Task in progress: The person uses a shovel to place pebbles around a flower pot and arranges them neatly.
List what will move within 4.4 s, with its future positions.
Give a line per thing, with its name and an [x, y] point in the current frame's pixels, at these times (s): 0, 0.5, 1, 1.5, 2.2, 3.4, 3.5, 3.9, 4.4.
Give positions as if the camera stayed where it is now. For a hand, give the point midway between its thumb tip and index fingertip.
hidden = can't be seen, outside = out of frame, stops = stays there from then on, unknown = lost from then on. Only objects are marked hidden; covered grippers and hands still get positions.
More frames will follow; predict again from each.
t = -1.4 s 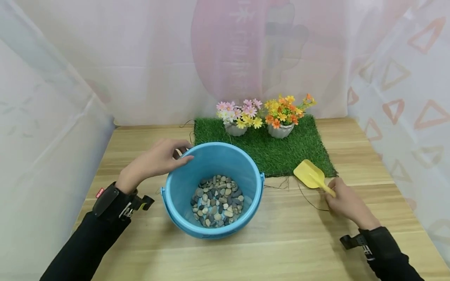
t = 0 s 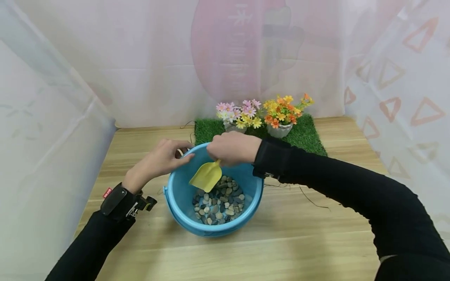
yellow toy shovel: [212, 169] [209, 183] [209, 191] [211, 193] [213, 198] [211, 192] [212, 194] [216, 199] [217, 200]
right hand: [215, 161] [201, 171] [202, 180] [210, 184] [216, 189] [201, 181] [204, 184] [218, 190] [219, 192]

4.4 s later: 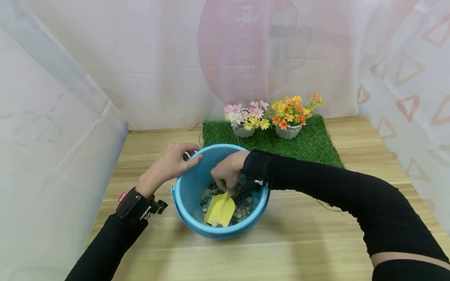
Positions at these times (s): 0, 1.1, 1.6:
yellow toy shovel: [224, 201] [221, 193] [229, 182]
small grayish beige pebble: [215, 224] [206, 219] [208, 205]
right hand: [226, 193] [225, 185] [237, 176]

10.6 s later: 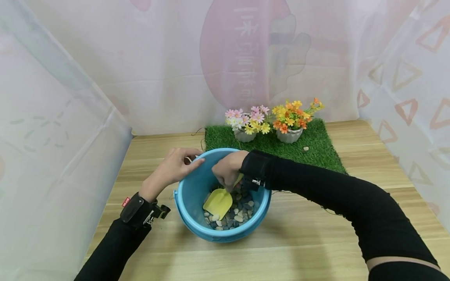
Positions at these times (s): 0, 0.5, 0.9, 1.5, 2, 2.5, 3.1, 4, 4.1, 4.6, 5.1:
yellow toy shovel: [224, 195] [224, 200] [225, 200] [227, 203] [227, 201] [227, 201] [228, 201] [222, 200] stops

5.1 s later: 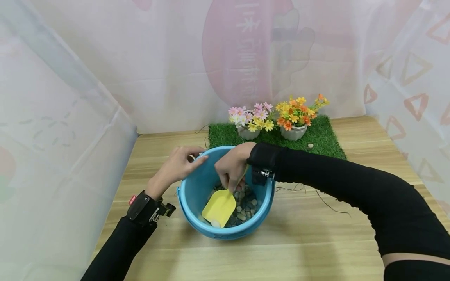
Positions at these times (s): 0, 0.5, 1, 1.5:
yellow toy shovel: [226, 197] [226, 193] [227, 192] [235, 188]
oval off-white pebble: [216, 224] [213, 222] [213, 220] [221, 213]
right hand: [227, 190] [229, 187] [229, 186] [239, 181]

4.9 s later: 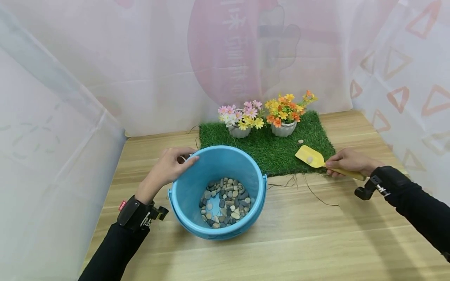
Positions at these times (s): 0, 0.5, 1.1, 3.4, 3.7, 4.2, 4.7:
yellow toy shovel: [321, 162] [319, 163] [318, 163] hidden [214, 189] [219, 194] [217, 199]
oval off-white pebble: [309, 159] [304, 156] [292, 147] stops
dark gray pebble: hidden hidden hidden hidden hidden [214, 213] [207, 220]

